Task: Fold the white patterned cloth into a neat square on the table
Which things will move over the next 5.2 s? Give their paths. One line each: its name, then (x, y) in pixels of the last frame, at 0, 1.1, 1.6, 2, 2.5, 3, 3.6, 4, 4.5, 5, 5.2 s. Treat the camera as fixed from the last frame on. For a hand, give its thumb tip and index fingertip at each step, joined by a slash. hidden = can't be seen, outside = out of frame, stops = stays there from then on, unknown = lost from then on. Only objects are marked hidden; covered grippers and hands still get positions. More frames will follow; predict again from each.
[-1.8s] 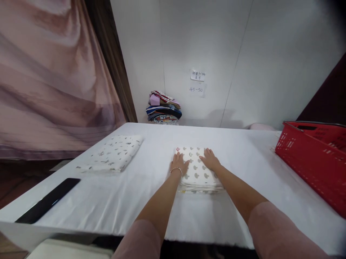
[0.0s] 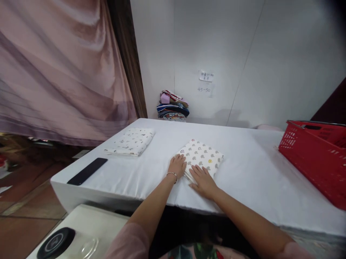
white cloth with gray and yellow print: (200, 160) (201, 162) (205, 167) (203, 165) (207, 166) (203, 162) stops
left hand: (185, 163)/(186, 158) (190, 160)/(189, 154) (200, 167)/(195, 159) (196, 167)/(192, 159) (191, 165)/(180, 158) (186, 158)/(178, 152) (185, 167)/(181, 164) (186, 174)/(182, 174) (187, 177)/(185, 175) (184, 175)/(185, 178) (185, 175)/(185, 179)

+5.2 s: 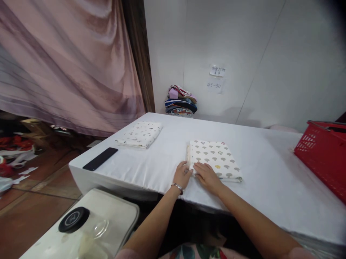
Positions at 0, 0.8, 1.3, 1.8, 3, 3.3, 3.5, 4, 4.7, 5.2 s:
left hand: (191, 170)/(191, 173) (190, 170)/(191, 172) (191, 171)/(191, 175) (191, 170)/(192, 174) (194, 163)/(193, 156) (199, 162)/(197, 156) (198, 162)/(196, 157) (198, 162)/(197, 157) (201, 164)/(201, 159) (197, 154)/(198, 150)
right hand: (198, 175)/(191, 167) (193, 144)/(191, 144) (186, 142)/(190, 144) (187, 142)/(189, 142) (200, 162)/(201, 154) (211, 164)/(210, 159) (227, 167)/(226, 162) (230, 161)/(234, 155) (211, 167)/(210, 159) (204, 174)/(202, 163)

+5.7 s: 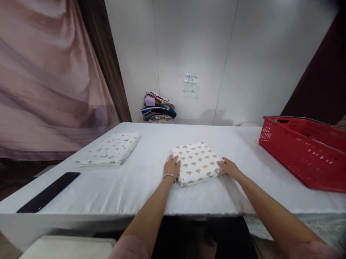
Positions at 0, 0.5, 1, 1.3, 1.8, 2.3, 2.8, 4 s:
left hand: (179, 161)/(177, 157) (188, 165)/(186, 165) (181, 159)/(182, 156) (181, 159)/(182, 156) (196, 170)/(196, 164) (196, 171)/(196, 165) (188, 167)/(190, 163) (192, 165)/(192, 161)
right hand: (217, 162)/(220, 158) (217, 154)/(217, 150) (196, 172)/(194, 165) (213, 165)/(209, 159) unknown

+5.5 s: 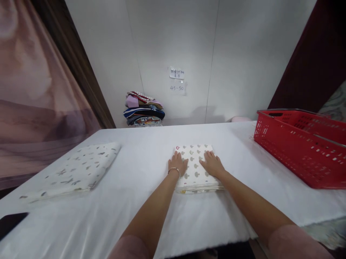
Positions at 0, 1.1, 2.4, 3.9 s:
left hand: (187, 159)/(181, 153) (187, 160)/(181, 154) (187, 181)/(179, 178) (181, 168)/(182, 171)
right hand: (201, 160)/(204, 153) (188, 153)/(189, 148) (222, 176)/(222, 164) (204, 173)/(205, 165)

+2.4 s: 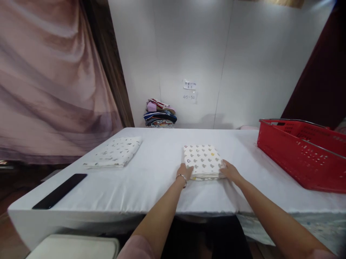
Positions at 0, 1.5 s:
left hand: (193, 168)/(187, 167) (189, 160)/(189, 163)
right hand: (222, 169)/(224, 161) (207, 166)/(209, 160)

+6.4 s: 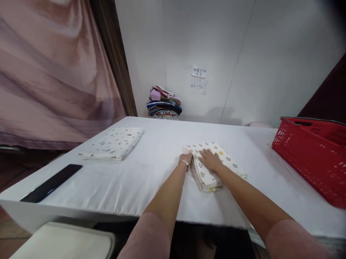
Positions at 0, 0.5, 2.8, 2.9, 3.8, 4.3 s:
right hand: (200, 157)/(200, 151) (198, 152)/(199, 148) (203, 166)/(202, 159) (203, 167)/(202, 159) (203, 168)/(201, 162) (206, 188)/(202, 170)

